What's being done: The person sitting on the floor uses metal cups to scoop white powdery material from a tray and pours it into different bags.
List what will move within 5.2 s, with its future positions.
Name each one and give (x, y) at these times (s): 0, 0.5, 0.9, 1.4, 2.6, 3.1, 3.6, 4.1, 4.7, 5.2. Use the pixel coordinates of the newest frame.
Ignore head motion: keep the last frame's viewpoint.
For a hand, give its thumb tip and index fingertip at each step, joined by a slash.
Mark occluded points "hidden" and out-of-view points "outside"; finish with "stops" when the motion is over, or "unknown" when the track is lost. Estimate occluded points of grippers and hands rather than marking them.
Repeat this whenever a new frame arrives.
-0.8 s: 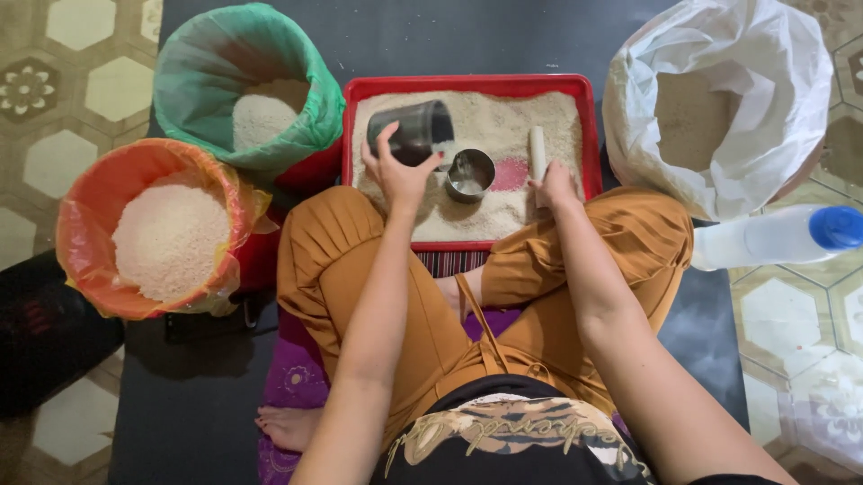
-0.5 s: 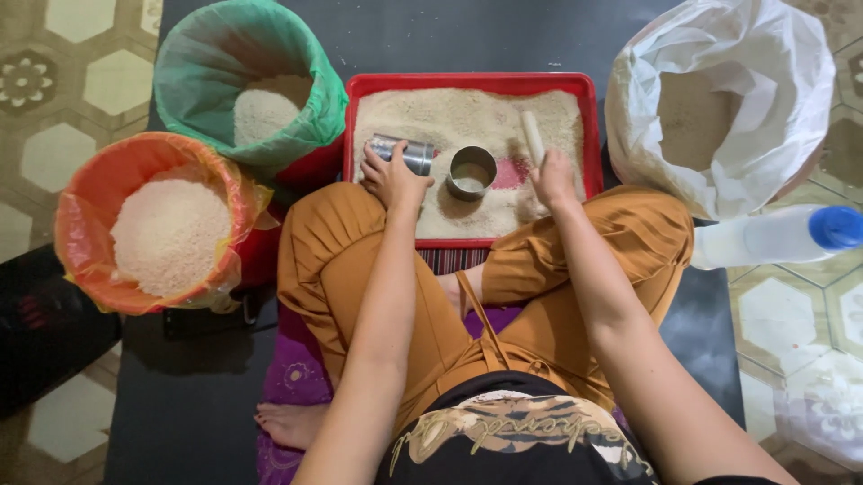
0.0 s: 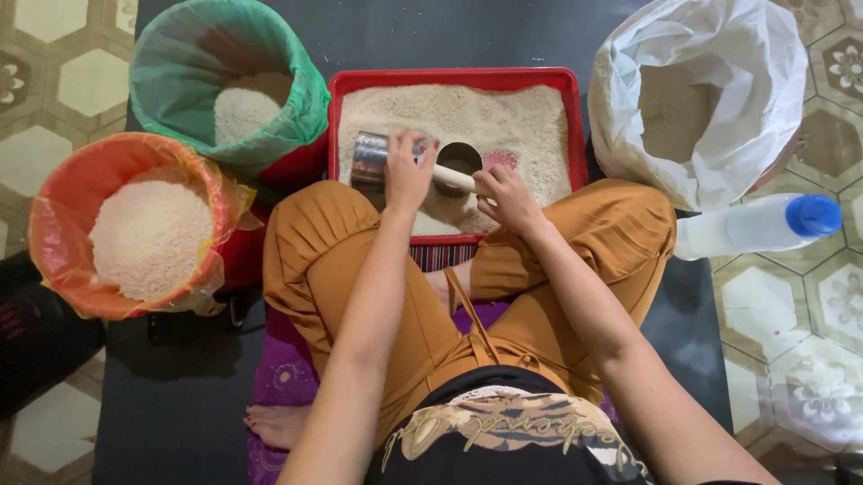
wide steel cup: (378, 162) (378, 164) (378, 164) (378, 164) (378, 164) (385, 154) (378, 155) (396, 148) (434, 131) (450, 131)
narrow steel cup: (457, 167) (461, 166) (432, 128) (254, 81) (466, 170) (414, 100) (473, 117) (472, 167) (465, 178) (465, 178)
white cylindrical stick: (456, 179) (568, 144) (519, 158) (531, 145) (526, 144) (526, 144) (526, 144) (526, 144) (536, 147) (533, 158)
left hand: (436, 147)/(428, 138) (462, 189)/(452, 182) (449, 137)/(414, 137) (205, 77)/(229, 67) (448, 183)/(449, 157) (431, 188)/(384, 151) (430, 190)/(382, 154) (421, 167)/(374, 148) (459, 181)/(424, 131) (461, 186)/(436, 139)
right hand: (482, 196)/(477, 174) (554, 168)/(578, 154) (520, 184)/(529, 179) (527, 168)/(534, 164) (466, 208)/(461, 186) (419, 133)/(419, 126) (465, 137)/(475, 139) (491, 164)/(496, 157) (501, 169)/(510, 159) (517, 174)/(538, 169)

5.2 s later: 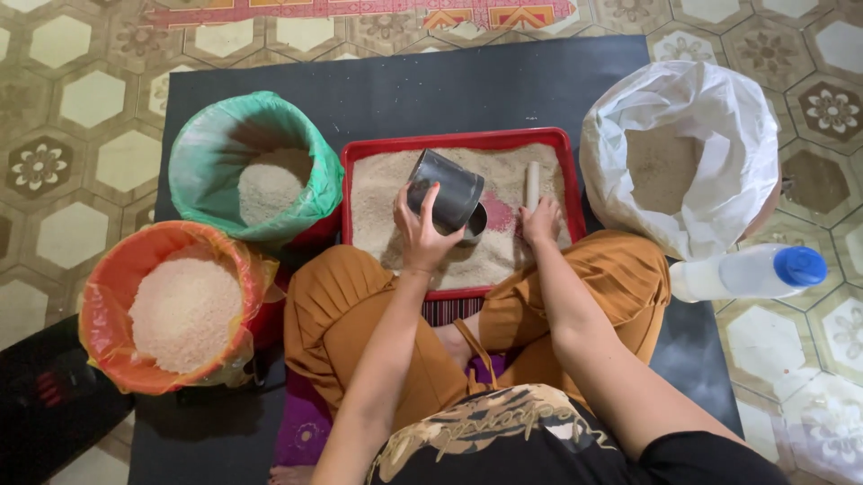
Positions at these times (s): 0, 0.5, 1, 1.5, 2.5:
wide steel cup: (445, 190) (394, 185) (374, 198) stops
narrow steel cup: (472, 224) (472, 224) (455, 211) (410, 185) (364, 143)
white cylindrical stick: (533, 193) (471, 217) (552, 174) (495, 196) (531, 190)
left hand: (464, 224)/(438, 183) (426, 204)/(373, 177) (466, 243)/(449, 225) (438, 198)/(402, 190) (355, 155)/(342, 143)
right hand: (519, 207)/(539, 201) (482, 237)/(488, 219) (551, 193)/(562, 178) (509, 219)/(512, 206) (481, 228)/(499, 210)

